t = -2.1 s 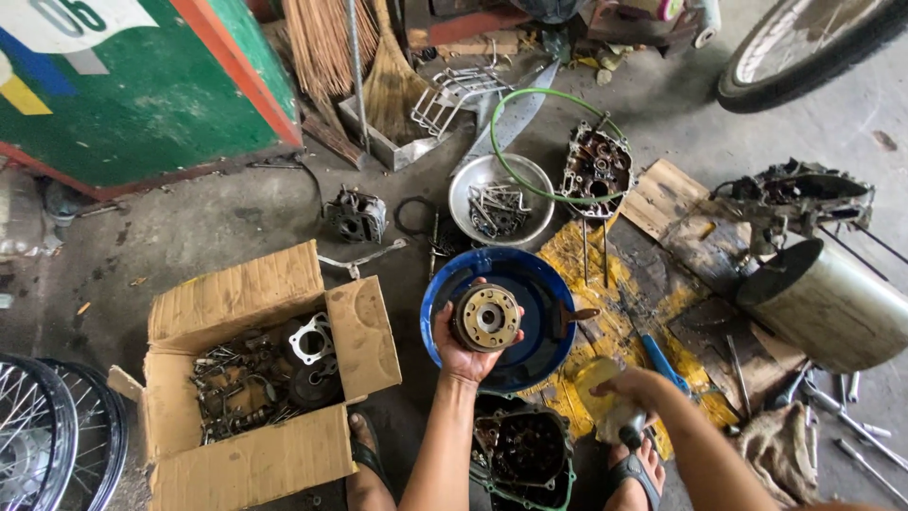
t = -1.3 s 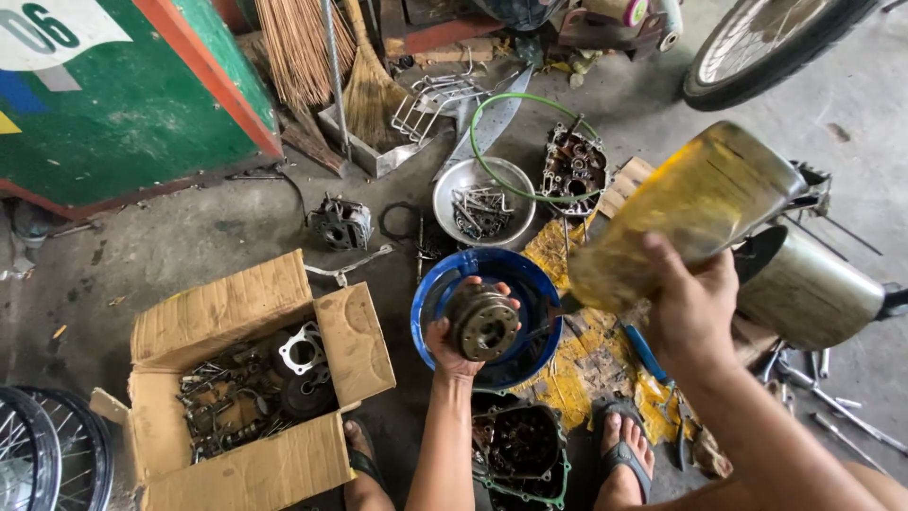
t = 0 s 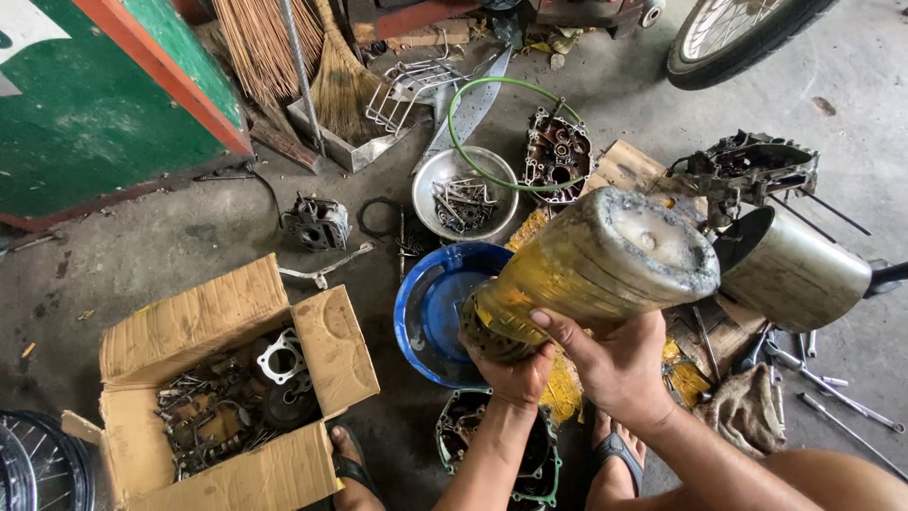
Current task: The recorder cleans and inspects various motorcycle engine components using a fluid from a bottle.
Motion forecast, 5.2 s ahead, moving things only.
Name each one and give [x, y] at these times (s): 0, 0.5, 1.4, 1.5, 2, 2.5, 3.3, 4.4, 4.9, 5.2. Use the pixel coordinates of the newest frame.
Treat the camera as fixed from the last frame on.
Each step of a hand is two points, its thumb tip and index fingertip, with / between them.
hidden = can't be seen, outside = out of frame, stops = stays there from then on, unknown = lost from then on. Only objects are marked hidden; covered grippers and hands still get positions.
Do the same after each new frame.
round metal flywheel rotor: [490, 334] [505, 325] [465, 304] [462, 304] [459, 315] [497, 328] [498, 336] [478, 308] [503, 326] [513, 315]
plastic bottle of yellow fluid: [593, 267] [589, 279] [579, 275] [602, 264] [579, 274] [592, 259] [569, 265] [572, 264] [559, 270] [583, 258]
left hand: [460, 315]/[493, 281] [464, 314]/[502, 283] [466, 322]/[460, 261] [463, 323]/[459, 261] [439, 327]/[468, 269] [459, 310]/[494, 279] [478, 317]/[494, 278] [443, 308]/[483, 277] [465, 306]/[494, 283] [481, 296]/[510, 286]
right hand: [543, 317]/[557, 285] [546, 317]/[554, 285] [538, 326]/[552, 279] [546, 315]/[561, 273] [534, 329]/[544, 290] [544, 309]/[550, 282] [535, 318]/[545, 280] [536, 310]/[542, 283] [518, 315]/[529, 280] [538, 303]/[552, 264]

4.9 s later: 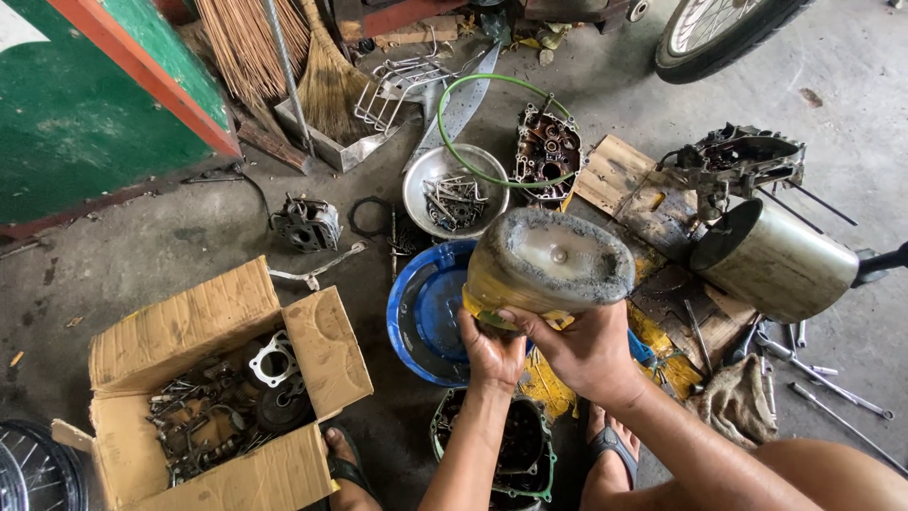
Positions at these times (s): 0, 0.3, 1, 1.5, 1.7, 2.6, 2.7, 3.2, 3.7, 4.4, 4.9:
round metal flywheel rotor: [495, 325] [506, 314] [494, 305] [523, 314] [524, 319] [468, 282] [464, 280] [489, 299] [504, 312] [493, 304] [507, 316]
plastic bottle of yellow fluid: [548, 270] [571, 257] [587, 252] [619, 262] [606, 258] [589, 263] [590, 262] [618, 251] [616, 246] stops
left hand: [457, 306]/[486, 282] [473, 296]/[502, 285] [456, 293]/[516, 272] [480, 290]/[541, 276] [483, 293]/[540, 279] [467, 289]/[461, 254] [465, 285]/[460, 255] [474, 282]/[486, 269] [476, 285]/[500, 277] [461, 287]/[489, 276] [452, 283]/[528, 275]
right hand: [508, 316]/[518, 280] [528, 304]/[540, 264] [540, 303]/[549, 270] [561, 303]/[568, 274] [555, 306]/[558, 280] [546, 316]/[559, 271] [548, 316]/[558, 272] [562, 298]/[569, 267] [560, 290]/[572, 257] [563, 283]/[576, 253] [562, 292]/[576, 260]

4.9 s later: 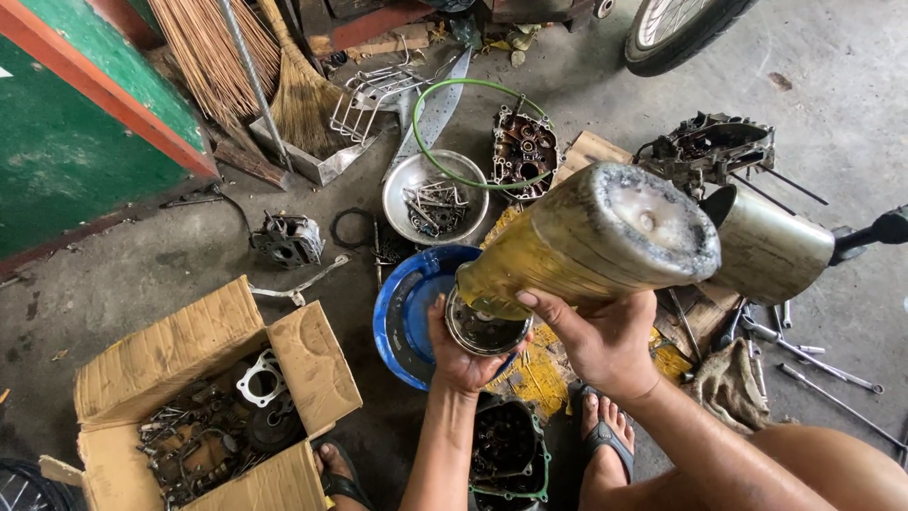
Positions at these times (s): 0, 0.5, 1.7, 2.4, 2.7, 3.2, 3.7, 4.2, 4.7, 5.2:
round metal flywheel rotor: [488, 321] [455, 298] [441, 299] [435, 298] [444, 271] [426, 236] [397, 318] [393, 317] [422, 330] [370, 279]
plastic bottle of yellow fluid: [589, 244] [606, 244] [609, 245] [671, 219] [754, 140] [671, 100] [612, 223] [588, 307] [570, 373] [594, 384]
left hand: [431, 292]/[506, 278] [446, 308]/[459, 251] [424, 313]/[433, 249] [441, 300]/[433, 258] [455, 280]/[446, 223] [445, 267]/[440, 186] [427, 329]/[414, 263] [388, 339]/[388, 244] [416, 381]/[426, 260] [354, 286]/[367, 247]
right hand: [532, 295]/[544, 262] [541, 298]/[552, 264] [542, 295]/[560, 259] [681, 202]/[661, 223] [749, 114]/[703, 122] [679, 85]/[634, 84] [603, 207]/[593, 206] [550, 347]/[551, 335] [553, 331]/[563, 320] [862, 294]/[882, 257]

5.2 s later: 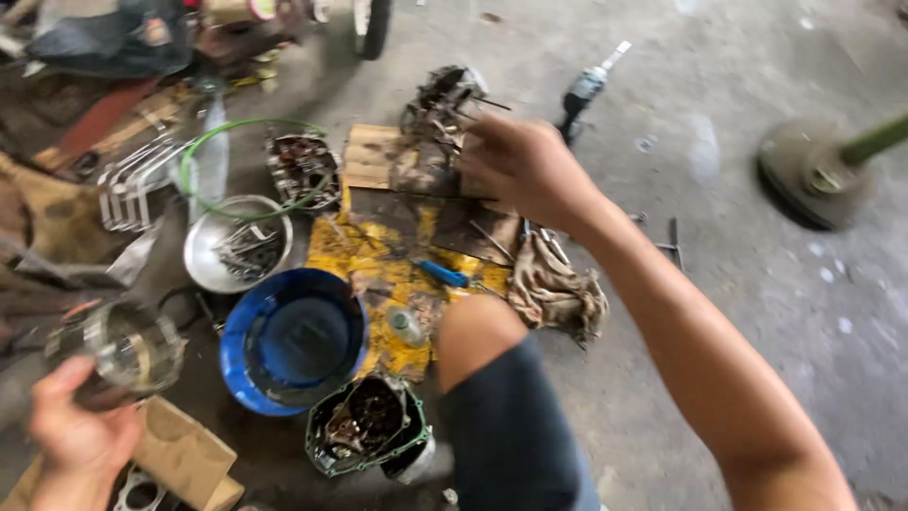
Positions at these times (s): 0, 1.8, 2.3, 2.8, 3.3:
round metal flywheel rotor: [119, 349] [181, 412] [264, 410] [278, 439] [293, 435]
dirty beige rag: [556, 291] [446, 382] [343, 453] [362, 461] [368, 405]
left hand: [97, 364]/[104, 324] [163, 461]/[182, 337] [264, 452]/[257, 340] [276, 480]/[282, 371] [283, 451]/[310, 379]
right hand: [464, 177]/[468, 146] [468, 392]/[461, 381] [342, 414]/[327, 398] [341, 477]/[315, 453] [382, 464]/[348, 432]

